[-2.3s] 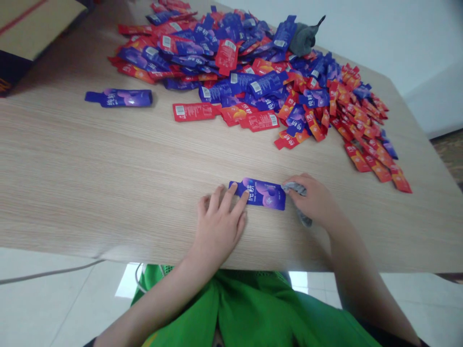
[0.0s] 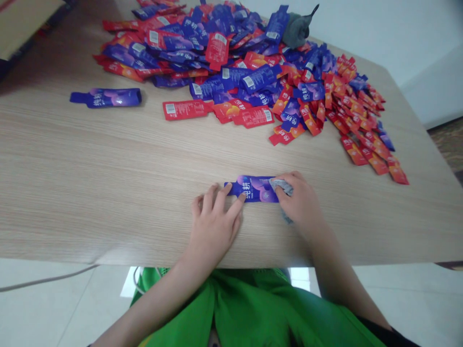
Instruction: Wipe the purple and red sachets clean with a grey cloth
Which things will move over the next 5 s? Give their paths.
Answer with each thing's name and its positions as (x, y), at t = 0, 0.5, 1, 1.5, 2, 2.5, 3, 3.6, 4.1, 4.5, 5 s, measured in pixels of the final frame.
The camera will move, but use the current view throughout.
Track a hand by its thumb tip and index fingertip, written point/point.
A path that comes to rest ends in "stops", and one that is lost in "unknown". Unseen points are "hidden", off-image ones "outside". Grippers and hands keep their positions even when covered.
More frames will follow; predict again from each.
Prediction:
purple sachet: (254, 189) (255, 190) (242, 182) (244, 187) (253, 189) (255, 188) (255, 189) (244, 182) (253, 188) stops
grey cloth: (284, 189) (296, 191) (246, 193) (257, 191) (275, 188) (287, 187) (294, 184) (251, 196) (272, 193) (281, 192) (295, 194)
right hand: (278, 186)/(272, 184) (287, 187)/(283, 186) (241, 190)/(234, 188) (253, 190)/(247, 185) (269, 186)/(264, 183) (282, 185)/(277, 183) (285, 180)/(281, 178) (247, 192)/(241, 188) (265, 192)/(260, 188) (275, 191)/(270, 187) (288, 191)/(284, 190)

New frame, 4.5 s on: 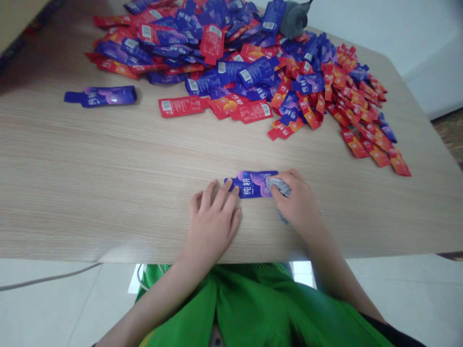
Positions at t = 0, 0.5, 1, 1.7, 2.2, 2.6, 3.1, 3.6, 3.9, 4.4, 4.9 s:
purple sachet: (254, 184) (256, 184) (249, 177) (254, 184) (257, 184) (254, 180) (256, 181) (252, 183) (237, 188) (253, 181) (250, 183)
grey cloth: (281, 187) (295, 189) (253, 195) (287, 186) (295, 186) (261, 199) (295, 190) (270, 171) (245, 177) (262, 194) (269, 170)
right hand: (274, 187)/(270, 183) (288, 186)/(283, 185) (249, 191)/(242, 188) (280, 184)/(276, 181) (285, 185)/(281, 179) (258, 198)/(249, 193) (288, 189)/(283, 185) (263, 171)/(258, 162) (242, 176)/(235, 172) (260, 195)/(253, 190) (261, 171)/(256, 166)

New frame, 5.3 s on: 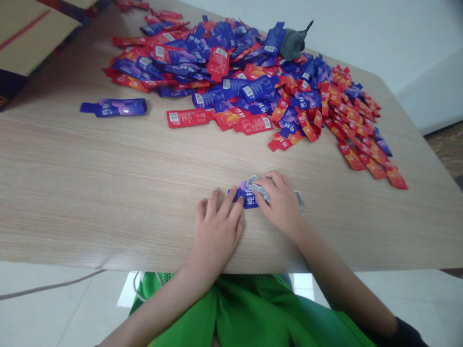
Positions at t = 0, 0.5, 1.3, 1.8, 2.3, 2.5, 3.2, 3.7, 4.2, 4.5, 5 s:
purple sachet: (250, 196) (255, 194) (256, 197) (257, 197) (258, 198) (258, 198) (256, 201) (252, 210) (249, 211) (236, 208) (238, 194)
grey cloth: (260, 189) (267, 212) (275, 194) (284, 210) (286, 201) (291, 209) (276, 215) (282, 214) (283, 207) (283, 206) (272, 189)
left hand: (240, 216)/(243, 198) (241, 217)/(246, 195) (240, 217)/(246, 195) (240, 217)/(246, 195) (240, 217)/(246, 195) (241, 217)/(247, 195) (254, 222)/(253, 195) (260, 223)/(259, 199) (242, 249)/(252, 231) (226, 228)/(236, 223) (234, 218)/(239, 196)
right hand: (257, 191)/(253, 185) (264, 212)/(258, 207) (274, 195)/(267, 190) (282, 212)/(274, 209) (284, 203)/(278, 198) (286, 210)/(281, 205) (273, 216)/(272, 217) (277, 214)/(274, 216) (276, 208)/(272, 208) (275, 207)/(270, 206) (265, 188)/(261, 181)

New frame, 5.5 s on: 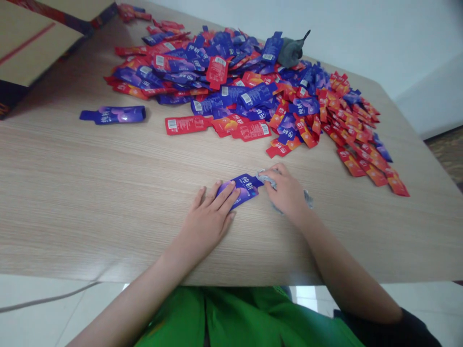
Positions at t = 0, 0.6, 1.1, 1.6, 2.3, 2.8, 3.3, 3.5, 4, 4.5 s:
purple sachet: (239, 190) (239, 190) (235, 195) (240, 207) (242, 205) (243, 200) (245, 192) (244, 185) (247, 197) (236, 201)
grey cloth: (269, 180) (270, 180) (283, 182) (255, 183) (265, 177) (280, 179) (288, 179) (283, 181) (265, 188) (286, 201)
left hand: (231, 212)/(240, 191) (231, 211)/(240, 192) (221, 190)/(225, 191) (235, 220)/(245, 205) (246, 224)/(245, 201) (252, 215)/(240, 196) (223, 211)/(224, 192) (225, 217)/(225, 196) (220, 219)/(228, 200) (224, 219)/(230, 199)
right hand: (266, 179)/(258, 175) (267, 182)/(259, 177) (274, 179)/(269, 175) (253, 183)/(243, 177) (258, 176)/(251, 173) (274, 173)/(267, 169) (282, 168)/(279, 164) (280, 163)/(282, 159) (258, 178)/(251, 169) (235, 191)/(232, 190)

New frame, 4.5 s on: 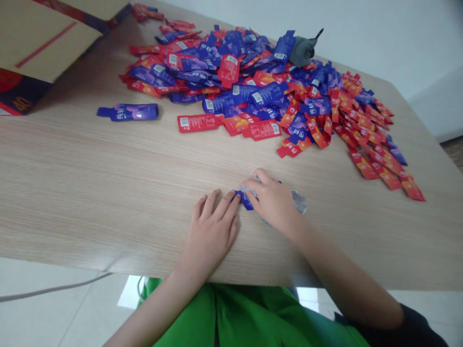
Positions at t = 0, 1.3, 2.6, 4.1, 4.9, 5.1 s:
purple sachet: (246, 200) (246, 200) (263, 197) stops
grey cloth: (297, 201) (252, 194) (298, 194) (301, 194) (279, 198) (290, 195)
right hand: (246, 189)/(242, 189) (246, 191)/(242, 191) (287, 188)/(282, 187) (290, 186)/(287, 186) (273, 197)/(270, 196) (283, 193)/(282, 193)

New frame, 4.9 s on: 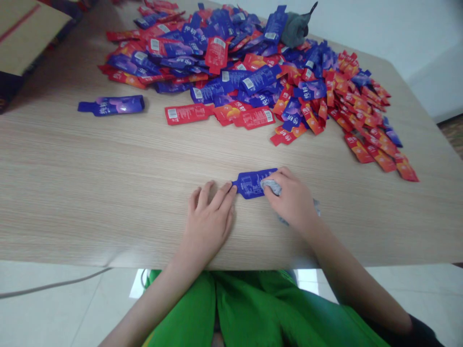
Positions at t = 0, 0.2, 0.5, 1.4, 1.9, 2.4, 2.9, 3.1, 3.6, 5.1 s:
purple sachet: (255, 183) (257, 183) (258, 183) (259, 193) (259, 190) (258, 191) (260, 190) (256, 190) (253, 194) (276, 184)
grey cloth: (273, 187) (284, 183) (291, 181) (281, 200) (292, 197) (277, 204) (301, 195) (272, 175) (268, 204) (240, 180)
right hand: (267, 186)/(265, 185) (277, 181)/(276, 182) (285, 179)/(284, 181) (275, 198)/(272, 197) (281, 194)/(277, 191) (272, 201)/(267, 200) (291, 189)/(287, 189) (268, 175)/(263, 172) (263, 203)/(259, 202) (240, 194)/(231, 177)

